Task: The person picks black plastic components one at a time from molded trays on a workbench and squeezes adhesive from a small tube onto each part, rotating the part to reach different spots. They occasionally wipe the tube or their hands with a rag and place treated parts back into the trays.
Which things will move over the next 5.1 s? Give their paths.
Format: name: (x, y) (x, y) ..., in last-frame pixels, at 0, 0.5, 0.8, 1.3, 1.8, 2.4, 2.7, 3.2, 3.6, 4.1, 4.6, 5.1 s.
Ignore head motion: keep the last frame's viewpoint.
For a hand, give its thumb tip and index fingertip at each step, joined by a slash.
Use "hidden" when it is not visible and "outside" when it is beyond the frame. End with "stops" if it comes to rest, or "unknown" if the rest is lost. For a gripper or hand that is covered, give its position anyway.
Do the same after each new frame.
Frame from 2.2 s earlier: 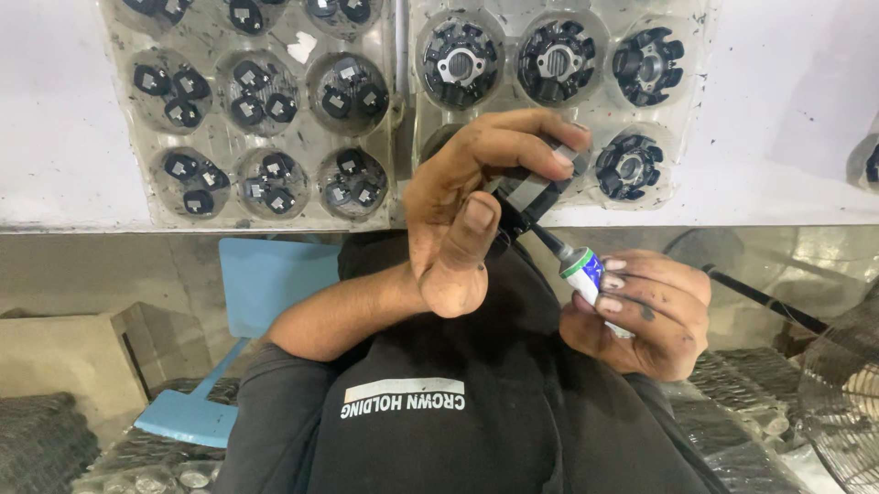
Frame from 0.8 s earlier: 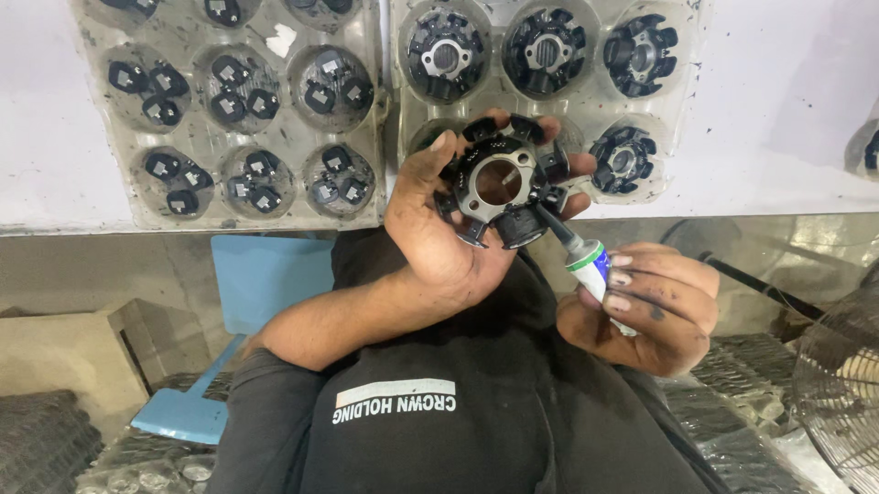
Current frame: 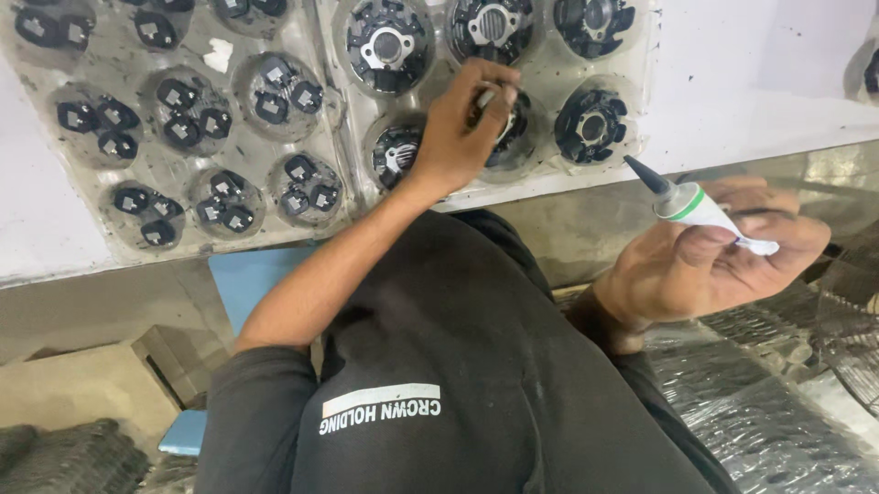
small white adhesive tube with green band: (694, 210) (729, 224) (718, 228) (659, 200) (564, 215) (530, 225) (541, 225) (545, 232) (571, 225) (546, 225) (552, 226) (698, 241)
black round stator with metal hub: (500, 121) (509, 131) (514, 137) stops
black round stator with metal hub: (592, 126) (592, 126) (592, 126) (553, 109) (436, 134) (423, 164) (431, 159) (436, 146) (432, 150) (440, 149) (448, 148) (521, 93)
left hand: (501, 100)/(508, 84) (578, 113)/(606, 103) (601, 80)/(613, 65) (574, 131)/(559, 89) (373, 131)/(435, 69) (414, 202)/(451, 110) (421, 186)/(461, 109) (395, 162)/(445, 104) (350, 130)/(413, 85) (372, 117)/(439, 88) (379, 104)/(451, 86) (501, 41)/(537, 45)
right hand: (706, 231)/(749, 235) (751, 238)/(771, 248) (749, 245)/(769, 238) (668, 222)/(692, 217) (557, 232)/(590, 237) (521, 232)/(559, 244) (524, 231)/(567, 246) (535, 250)/(579, 257) (560, 240)/(623, 251) (540, 236)/(570, 252) (557, 216)/(596, 245) (703, 253)/(743, 269)

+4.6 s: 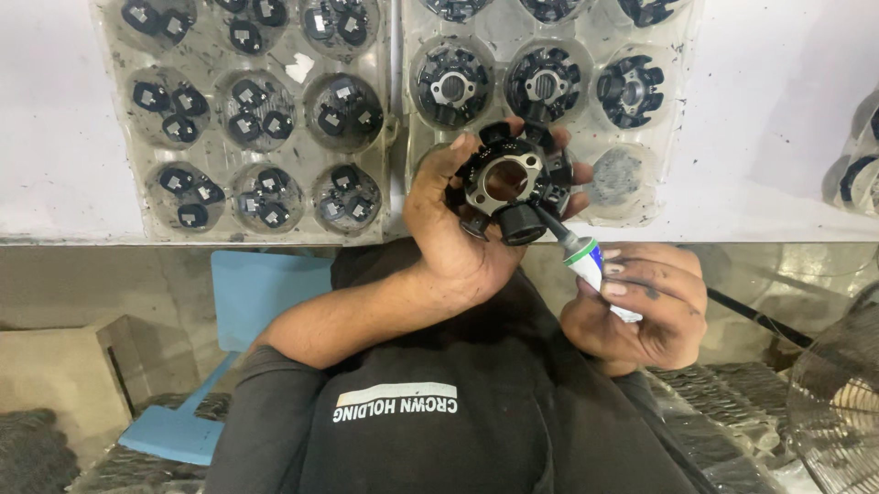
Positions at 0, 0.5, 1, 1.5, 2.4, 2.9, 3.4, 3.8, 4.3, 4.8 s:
small white adhesive tube with green band: (585, 261) (706, 294) (720, 330) (700, 299) (595, 308) (593, 300) (588, 299) (590, 306) (592, 310) (599, 307)
black round stator with metal hub: (507, 181) (560, 150) (620, 180) stops
black round stator with metal hub: (630, 91) (630, 91) (633, 77) (635, 65) (591, 221) (582, 217) (566, 209) (544, 217) (537, 225) (539, 225)
left hand: (457, 136)/(518, 132) (549, 105)/(576, 113) (631, 120)/(643, 116) (621, 76)/(640, 40) (579, 243)/(611, 196) (575, 233)/(600, 197) (553, 220)/(579, 185) (495, 188)/(548, 166) (495, 190)/(550, 181) (500, 177)/(560, 182)
right hand: (590, 253)/(623, 282) (711, 303)/(742, 323) (730, 346)/(744, 364) (711, 316)/(745, 298) (592, 317)/(623, 329) (592, 303)/(619, 323) (587, 308)/(612, 324) (591, 312)/(622, 330) (585, 315)/(616, 340) (595, 310)/(634, 335)

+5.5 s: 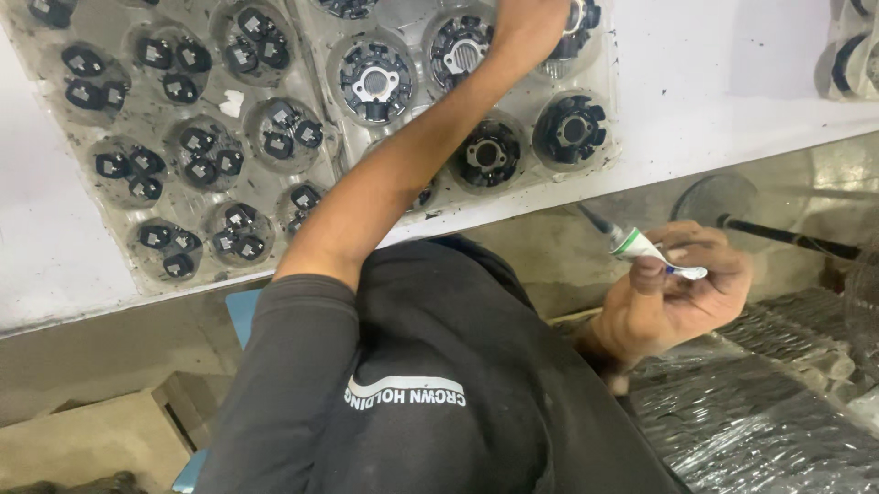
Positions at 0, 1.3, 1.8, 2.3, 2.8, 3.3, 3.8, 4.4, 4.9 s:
small white adhesive tube with green band: (635, 246) (150, 180) (82, 206) (4, 195) outside outside outside (37, 261) (130, 265)
black round stator with metal hub: (574, 25) (594, 18) stops
right hand: (649, 253)/(681, 259) (157, 189)/(170, 164) (88, 206)/(73, 185) (8, 194)/outside outside outside outside (46, 269)/(60, 260) (136, 288)/(141, 266)

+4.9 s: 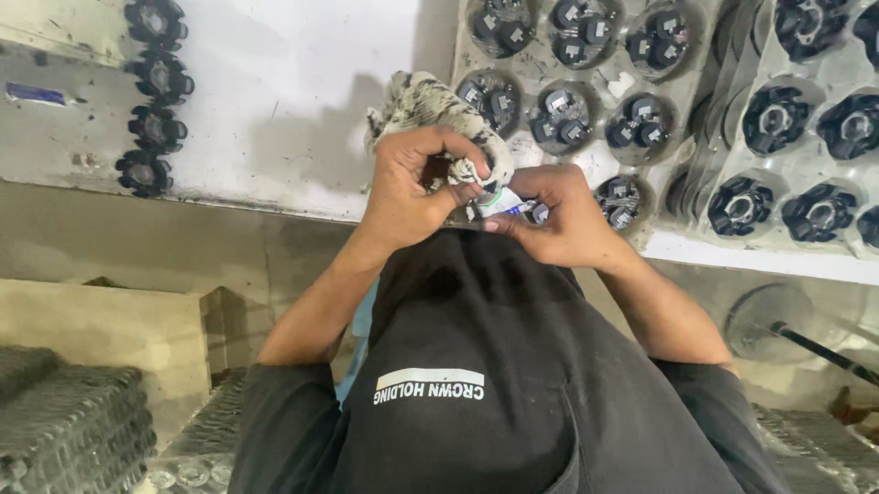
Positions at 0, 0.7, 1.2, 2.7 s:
small white adhesive tube with green band: (497, 203) (602, 234) (656, 266) (650, 213)
stained white rag: (437, 123) (567, 182) (619, 210) (638, 171)
left hand: (480, 185)/(476, 169) (609, 226)/(617, 212) (632, 219)/(630, 209) (635, 222)/(644, 215)
right hand: (493, 226)/(505, 207) (603, 242)/(595, 240) (666, 271)/(679, 286) (637, 227)/(648, 194)

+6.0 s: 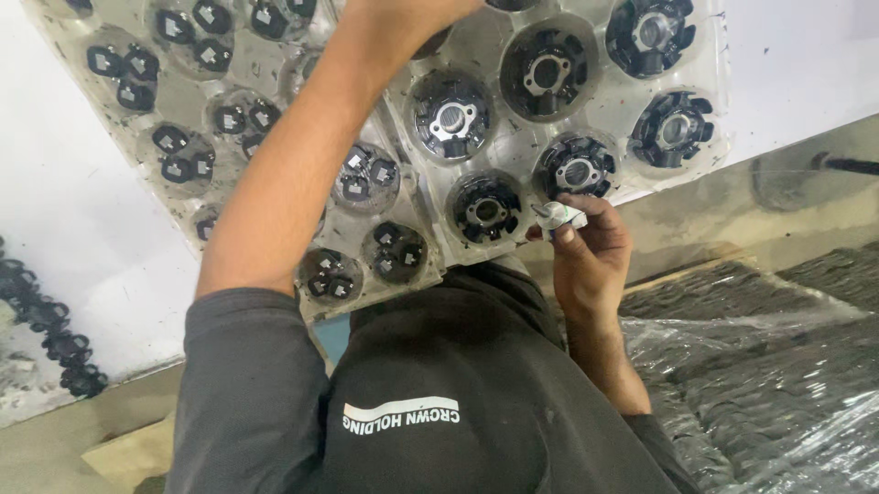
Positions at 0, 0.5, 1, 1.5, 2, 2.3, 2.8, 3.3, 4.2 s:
small white adhesive tube with green band: (560, 215) (541, 206) (528, 209) (481, 264) (473, 295) (470, 295) (471, 292) (478, 293) (481, 285)
black round stator with metal hub: (429, 38) (394, 57) (359, 76) (292, 283) (295, 335) (308, 325) (315, 312) (313, 308) (361, 281)
right hand: (565, 228)/(569, 204) (546, 220)/(551, 187) (534, 228)/(540, 183) (467, 273)/(496, 248) (471, 295)/(490, 292) (475, 294)/(481, 306) (477, 294)/(480, 304) (479, 292)/(489, 303) (497, 283)/(495, 295)

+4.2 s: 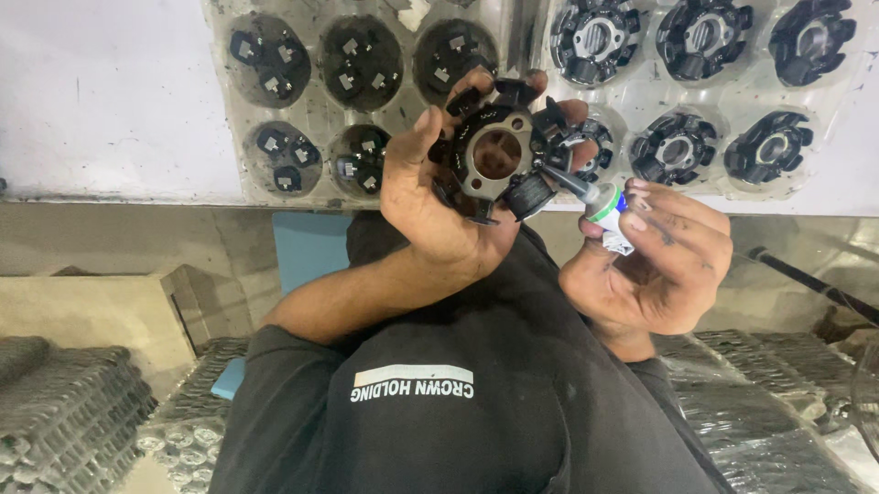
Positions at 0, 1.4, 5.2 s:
small white adhesive tube with green band: (607, 210) (562, 180) (253, 161)
left hand: (420, 121)/(483, 111) outside outside
right hand: (615, 216)/(634, 221) (546, 186)/(586, 187) (253, 172)/(258, 149)

